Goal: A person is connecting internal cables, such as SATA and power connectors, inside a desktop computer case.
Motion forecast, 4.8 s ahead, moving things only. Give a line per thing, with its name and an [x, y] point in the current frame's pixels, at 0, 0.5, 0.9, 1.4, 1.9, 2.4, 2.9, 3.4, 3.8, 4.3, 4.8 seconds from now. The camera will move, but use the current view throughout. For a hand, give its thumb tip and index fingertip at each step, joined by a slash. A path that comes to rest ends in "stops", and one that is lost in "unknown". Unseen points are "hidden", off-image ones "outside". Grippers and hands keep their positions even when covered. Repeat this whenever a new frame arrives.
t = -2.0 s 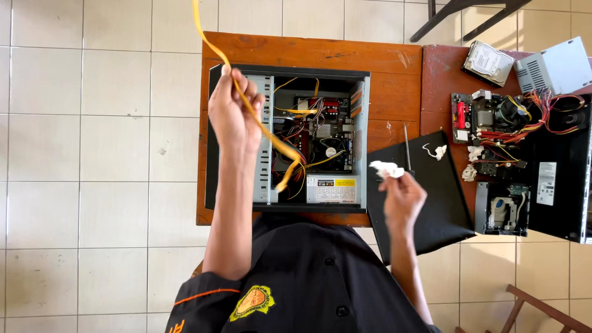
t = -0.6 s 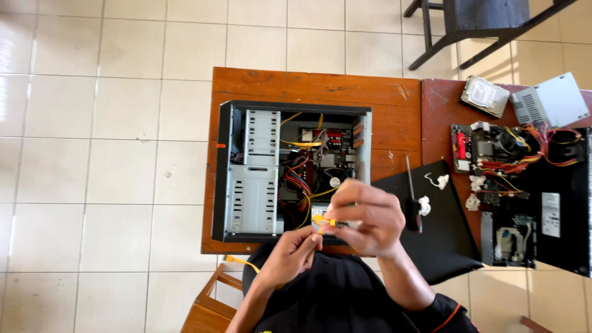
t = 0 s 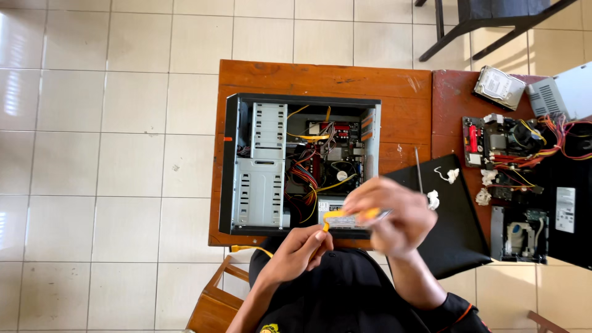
yellow SATA data cable: [327, 224] [343, 219] [313, 165] [319, 90] [314, 79] [318, 77] [279, 113] [341, 75] [341, 82] [333, 96] [330, 98]
left hand: [323, 230]/[328, 251] [324, 250]/[337, 235] [302, 182]/[314, 161] [306, 95]/[308, 114] [299, 83]/[294, 96] [304, 82]/[300, 93] [322, 82]/[319, 83] [319, 81]/[313, 92] [320, 90]/[315, 99] [316, 105]/[315, 115] [314, 106]/[310, 117]
right hand: [365, 211]/[355, 215] [341, 124]/[342, 114] [329, 127]/[323, 119] [330, 129]/[326, 130] [333, 129]/[322, 131] [329, 130]/[334, 129] [324, 146]/[325, 148] [336, 166]/[336, 167] [341, 176]/[340, 177] [328, 145]/[326, 147] [324, 127]/[321, 129]

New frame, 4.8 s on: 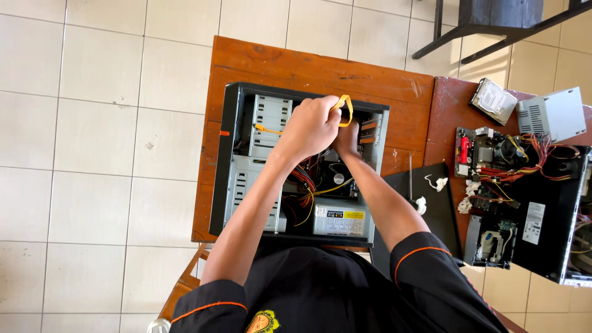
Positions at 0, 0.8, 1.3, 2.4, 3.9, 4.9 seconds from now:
yellow SATA data cable: [344, 100] [316, 126] [313, 140] [311, 132] [344, 121] [344, 115]
left hand: [335, 113]/[329, 124] [307, 144]/[318, 138] [299, 160]/[312, 152] [302, 153]/[314, 157] [327, 115]/[324, 115] [327, 113]/[326, 108]
right hand: [329, 127]/[325, 128] [328, 126]/[329, 125] [324, 123]/[327, 124] [324, 126]/[325, 126] [328, 127]/[326, 123] [333, 122]/[334, 118]

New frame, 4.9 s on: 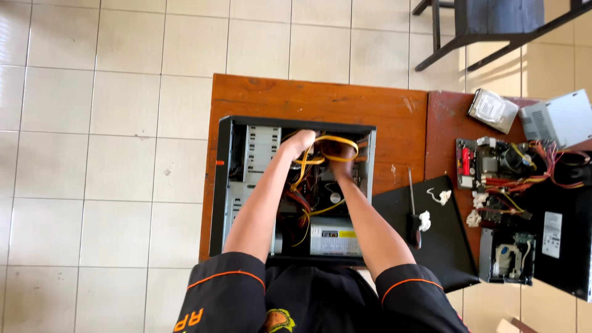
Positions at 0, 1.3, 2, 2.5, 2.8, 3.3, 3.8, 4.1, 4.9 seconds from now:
yellow SATA data cable: [333, 139] [310, 188] [335, 194] [346, 200] [343, 203] [347, 201] [356, 187] [361, 190] [369, 185]
left hand: [313, 139]/[315, 134] [293, 238]/[296, 234] [286, 246]/[291, 243] [282, 240]/[286, 240] [287, 236]/[289, 234] [289, 227]/[289, 226] [280, 226]/[283, 228] [284, 225]/[290, 230] [282, 237]/[280, 245]
right hand: [324, 146]/[326, 142] [301, 237]/[298, 227] [316, 227]/[299, 220] [304, 232]/[307, 231] [302, 231]/[304, 231] [297, 231]/[300, 234] [316, 209]/[325, 220] [336, 210]/[337, 215] [329, 208]/[331, 216]

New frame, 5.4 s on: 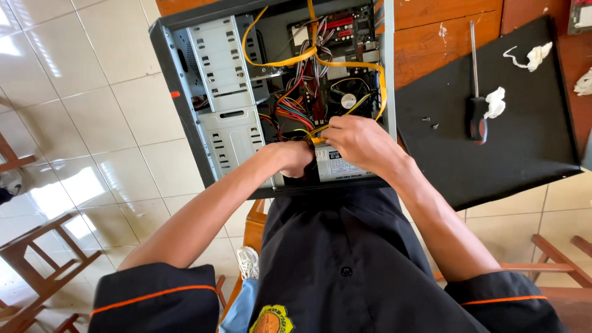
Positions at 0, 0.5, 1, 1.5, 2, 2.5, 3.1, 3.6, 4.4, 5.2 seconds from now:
yellow SATA data cable: [383, 88] [357, 85] [317, 115] [338, 114] [356, 98] [381, 112] [372, 120] [375, 127] [358, 104] [372, 92]
black power connector with coloured wires: [289, 148] [263, 137] [262, 135] [262, 134] [254, 138] [256, 137] [258, 138] [258, 137] [261, 135] [261, 132]
left hand: [304, 169]/[295, 171] [265, 140]/[264, 137] [262, 134]/[269, 132] [262, 134]/[266, 133] [253, 139]/[256, 137] [254, 137]/[257, 133] [256, 138]/[260, 136] [257, 136]/[263, 135] [257, 134]/[264, 130] [261, 134]/[267, 127]
right hand: [326, 138]/[330, 140] [311, 151]/[322, 158] [289, 160]/[294, 166] [304, 158]/[306, 157] [302, 161]/[291, 155] [302, 145]/[302, 152] [298, 156]/[303, 165] [292, 163]/[291, 168] [291, 149]/[283, 131] [292, 149]/[308, 150]

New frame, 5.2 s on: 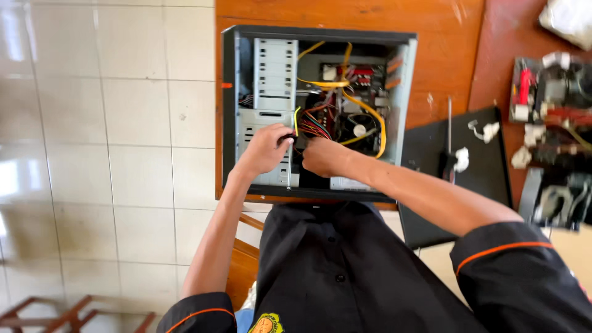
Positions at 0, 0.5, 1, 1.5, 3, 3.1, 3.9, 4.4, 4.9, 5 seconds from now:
yellow SATA data cable: [382, 128] [371, 117] [367, 114] [364, 114] [362, 118] [362, 118] [356, 120] [357, 119] [351, 128] [352, 128]
right hand: [305, 162]/[318, 166] [311, 179]/[309, 176] [309, 168]/[306, 165] [310, 172]/[310, 174] [299, 181]/[306, 182] [298, 182]/[305, 182] [294, 186]/[302, 189] [295, 189]/[302, 190] [291, 189]/[300, 196] [290, 192]/[300, 197]

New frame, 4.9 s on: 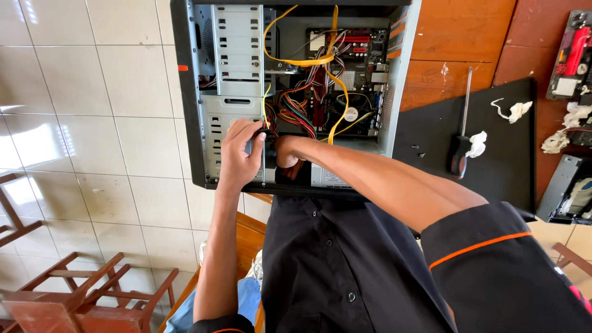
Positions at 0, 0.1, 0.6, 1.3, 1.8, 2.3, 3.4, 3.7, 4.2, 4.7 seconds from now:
black power connector with coloured wires: [263, 131] [263, 131] [264, 132] [266, 134] [265, 133] [264, 134] [266, 133] [266, 134] [264, 135] [259, 160]
left hand: [262, 130]/[268, 128] [261, 131]/[268, 127] [263, 131]/[268, 128] [263, 134]/[269, 130] [263, 132]/[266, 128] [262, 134]/[265, 130] [264, 134]/[269, 130] [264, 135]/[268, 129] [263, 137]/[267, 131] [267, 169]/[253, 156]
right hand: [276, 176]/[288, 182] [274, 179]/[287, 184] [282, 162]/[281, 136] [286, 160]/[283, 135] [286, 158]/[280, 135] [282, 159]/[276, 137] [286, 168]/[291, 165] [292, 168]/[292, 165] [329, 152]/[331, 136] [279, 160]/[279, 160]

